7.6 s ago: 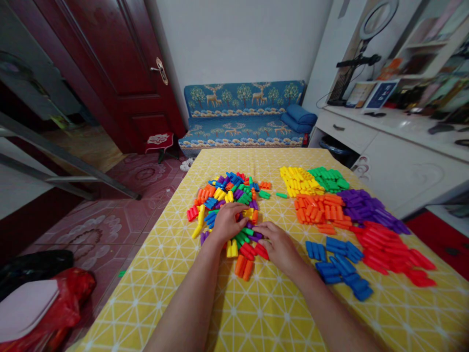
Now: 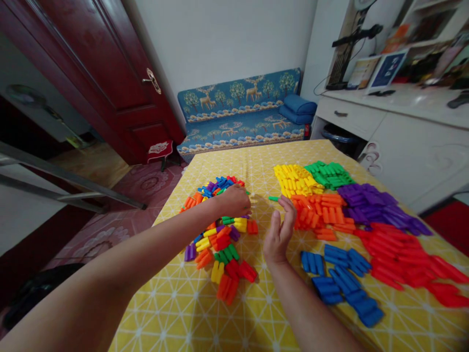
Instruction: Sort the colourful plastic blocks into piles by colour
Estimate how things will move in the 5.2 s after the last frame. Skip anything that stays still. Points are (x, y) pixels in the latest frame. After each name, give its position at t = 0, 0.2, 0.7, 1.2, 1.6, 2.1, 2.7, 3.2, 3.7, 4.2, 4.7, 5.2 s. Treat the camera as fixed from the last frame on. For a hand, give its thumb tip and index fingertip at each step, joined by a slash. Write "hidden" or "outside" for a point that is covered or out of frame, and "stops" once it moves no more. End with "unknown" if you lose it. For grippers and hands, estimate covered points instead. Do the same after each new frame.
thin green block: (274, 198) (274, 198) (274, 198) (276, 210) hidden hidden hidden hidden hidden hidden hidden hidden
thin green block: hidden hidden hidden hidden hidden hidden hidden hidden hidden hidden (248, 199) (253, 178)
left hand: (250, 212)/(247, 210) (272, 213)/(278, 202) (263, 237)/(265, 237) (279, 229)/(282, 225) (256, 247)/(259, 243) (250, 206)/(256, 194) (234, 218)/(242, 214) (226, 221)/(232, 217) (223, 220)/(228, 220) stops
right hand: (278, 214)/(280, 201) (280, 214)/(281, 201) (280, 213)/(276, 202) (289, 216)/(283, 202) (273, 210)/(264, 204) (228, 235)/(223, 218) (253, 219)/(251, 207) (242, 229)/(231, 216) (234, 213)/(237, 190) (237, 213)/(239, 206) (242, 214)/(242, 204) (235, 216)/(237, 198)

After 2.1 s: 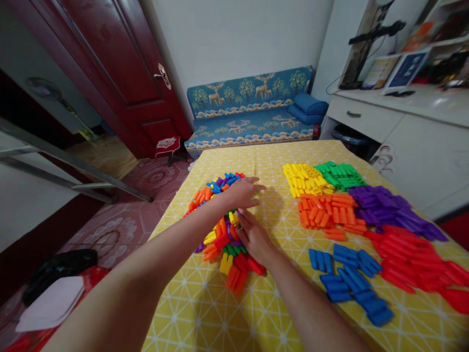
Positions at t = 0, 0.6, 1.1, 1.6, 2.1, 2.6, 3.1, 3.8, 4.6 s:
thin green block: hidden hidden hidden hidden hidden (258, 195) (263, 175) (265, 176) hidden
green block: hidden hidden hidden hidden (246, 206) (256, 211) (248, 213) (241, 218) (241, 222)
left hand: (259, 202)/(265, 190) (243, 213)/(250, 210) (235, 215)/(240, 212) (232, 215)/(236, 214) (231, 214)/(235, 214) (231, 216)/(236, 211) stops
right hand: (236, 229)/(232, 212) (261, 215)/(260, 203) (250, 225)/(239, 211) (242, 208)/(245, 186) (245, 208)/(247, 202) (251, 209)/(251, 199) (244, 212)/(246, 194) (259, 183)/(260, 178) (247, 225)/(239, 217)

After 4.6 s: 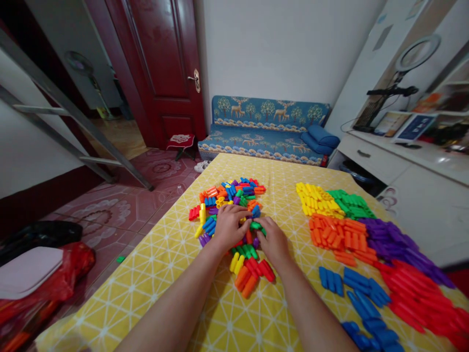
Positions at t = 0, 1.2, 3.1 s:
right hand: (259, 230)/(252, 221) (259, 229)/(262, 221) unknown

